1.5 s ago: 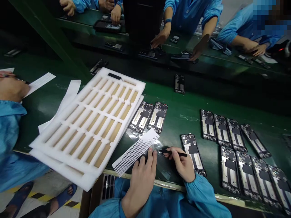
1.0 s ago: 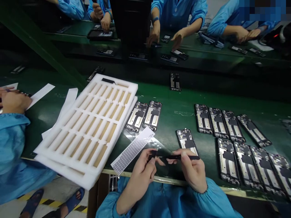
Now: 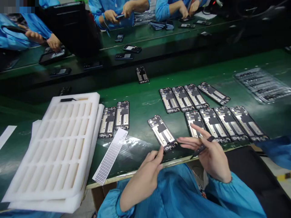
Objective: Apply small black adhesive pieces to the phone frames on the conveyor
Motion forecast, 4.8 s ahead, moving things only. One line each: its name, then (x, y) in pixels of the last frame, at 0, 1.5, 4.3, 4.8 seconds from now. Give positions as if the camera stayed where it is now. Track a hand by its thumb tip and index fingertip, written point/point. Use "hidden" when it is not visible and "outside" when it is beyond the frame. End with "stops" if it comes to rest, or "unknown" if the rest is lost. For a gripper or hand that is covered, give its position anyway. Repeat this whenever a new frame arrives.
black tweezers: (203, 147) hidden hidden (156, 137)
small black plastic module: (66, 100) (66, 100) (48, 102) outside
black and silver phone frame: (162, 133) (161, 130) (137, 80) (137, 80)
left hand: (162, 165)/(166, 147) (161, 146)/(165, 127) (55, 95)/(52, 93) (30, 151)/(30, 155)
right hand: (199, 135)/(187, 126) (172, 138)/(178, 144) unknown

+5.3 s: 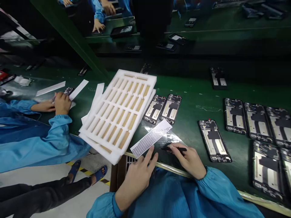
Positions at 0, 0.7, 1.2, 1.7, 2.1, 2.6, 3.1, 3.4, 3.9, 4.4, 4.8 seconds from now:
black tweezers: (176, 148) (183, 152) (182, 152) (184, 152) (212, 149) (182, 142) (183, 142) (183, 142) (199, 152) (201, 154) (201, 153)
small black plastic module: (129, 131) (152, 155) (157, 153) (155, 149) (142, 146) hidden hidden hidden (164, 151) (172, 150) (171, 150)
left hand: (143, 172)/(157, 155) (144, 143)/(157, 148) (151, 143)/(162, 147) (159, 147)/(164, 148) (147, 144)/(148, 139) (151, 155)/(162, 142) (152, 155)/(163, 143) (152, 155)/(163, 142) (167, 149)/(172, 143) (175, 153)/(180, 148) (174, 154)/(179, 148)
right hand: (172, 147)/(168, 148) (183, 150)/(174, 150) (181, 148)/(172, 147) (181, 148)/(173, 147) (205, 144)/(195, 143) (181, 140)/(175, 142) (181, 139)/(175, 142) (181, 139)/(174, 141) (201, 149)/(187, 150) stops

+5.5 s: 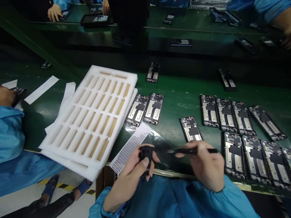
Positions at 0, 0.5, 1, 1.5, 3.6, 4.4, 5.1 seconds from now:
black tweezers: (193, 151) (154, 132) (143, 128) (145, 129) hidden (151, 134) (143, 131)
left hand: (148, 158)/(152, 148) (125, 163)/(131, 152) (126, 151)/(130, 133) (126, 153)/(133, 133) (158, 154)/(162, 154) (133, 154)/(136, 140) (132, 152)/(135, 138)
right hand: (198, 144)/(187, 146) (153, 129)/(149, 132) (141, 127)/(138, 128) (142, 129)/(139, 130) unknown

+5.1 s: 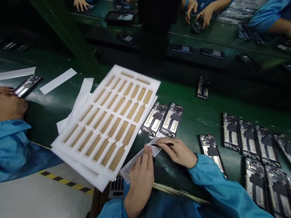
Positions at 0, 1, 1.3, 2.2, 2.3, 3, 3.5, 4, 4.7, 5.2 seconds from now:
black tweezers: (164, 145) (224, 144) (233, 153) (231, 145) (229, 144) hidden hidden hidden hidden hidden
small black plastic module: hidden (182, 162) (190, 170) (199, 170) (198, 169) (201, 169) (216, 177) (218, 172) (219, 180) (179, 160)
black and silver phone frame: (212, 154) (212, 154) (212, 154) (212, 154) (212, 154) (212, 154) (212, 154) (212, 154) (208, 152) (201, 99)
left hand: (144, 163)/(149, 148) (192, 163)/(183, 154) (195, 171)/(198, 165) (197, 167)/(202, 160) (197, 166)/(202, 160) (196, 168)/(205, 162) (210, 177)/(218, 170) (209, 170)/(223, 159) (220, 185)/(221, 176) (201, 161)/(200, 161)
right hand: (160, 145)/(154, 146) (227, 140)/(213, 137) (239, 152)/(232, 143) (237, 137)/(220, 139) (232, 138)/(218, 138) (217, 149)/(212, 146) outside/(265, 195) (229, 184)/(219, 172) (227, 163)/(221, 160) (208, 100)/(209, 99)

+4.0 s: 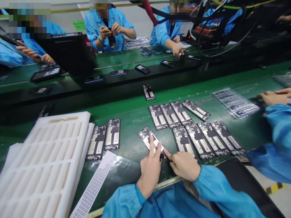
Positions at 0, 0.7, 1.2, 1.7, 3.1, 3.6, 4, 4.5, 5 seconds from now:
black tweezers: hidden hidden hidden hidden (146, 209) (143, 198) (142, 191) (140, 184) (136, 189)
small black plastic module: (161, 156) (155, 164) (95, 175) (86, 176) (109, 193) (111, 184) (115, 190) (113, 191) (109, 199)
black and silver phone frame: (151, 143) (153, 144) (135, 107) (142, 99) stops
black and silver phone frame: (149, 92) (149, 92) (149, 92) (159, 90) (143, 155) stops
left hand: (157, 159)/(160, 143) (155, 169)/(157, 159) (104, 166)/(114, 164) (83, 163)/(100, 159) (120, 186)/(129, 183) (117, 179)/(130, 176) (111, 171)/(127, 171) (109, 172)/(125, 173) (107, 195)/(123, 177)
right hand: (172, 160)/(168, 154) (164, 145)/(163, 144) (135, 107)/(137, 105) (141, 83)/(144, 85) (152, 217)/(132, 210) outside/(124, 212) unknown

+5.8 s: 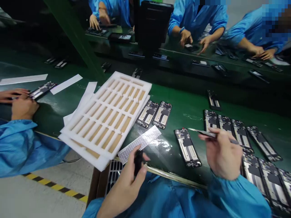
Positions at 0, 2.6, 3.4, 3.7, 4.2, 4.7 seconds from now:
black tweezers: (215, 136) (195, 138) (235, 154) (236, 162) (241, 161) (173, 132)
small black plastic module: (138, 162) (140, 151) (184, 167) (201, 173) hidden hidden
left hand: (145, 165)/(144, 149) (145, 147)/(145, 144) (185, 162)/(191, 157) (192, 164)/(200, 159) (183, 161)/(195, 154) (152, 155)/(159, 143)
right hand: (209, 135)/(200, 136) (195, 133)/(187, 133) (238, 148)/(226, 150) (242, 158)/(228, 156) (246, 156)/(231, 155) (173, 128)/(167, 131)

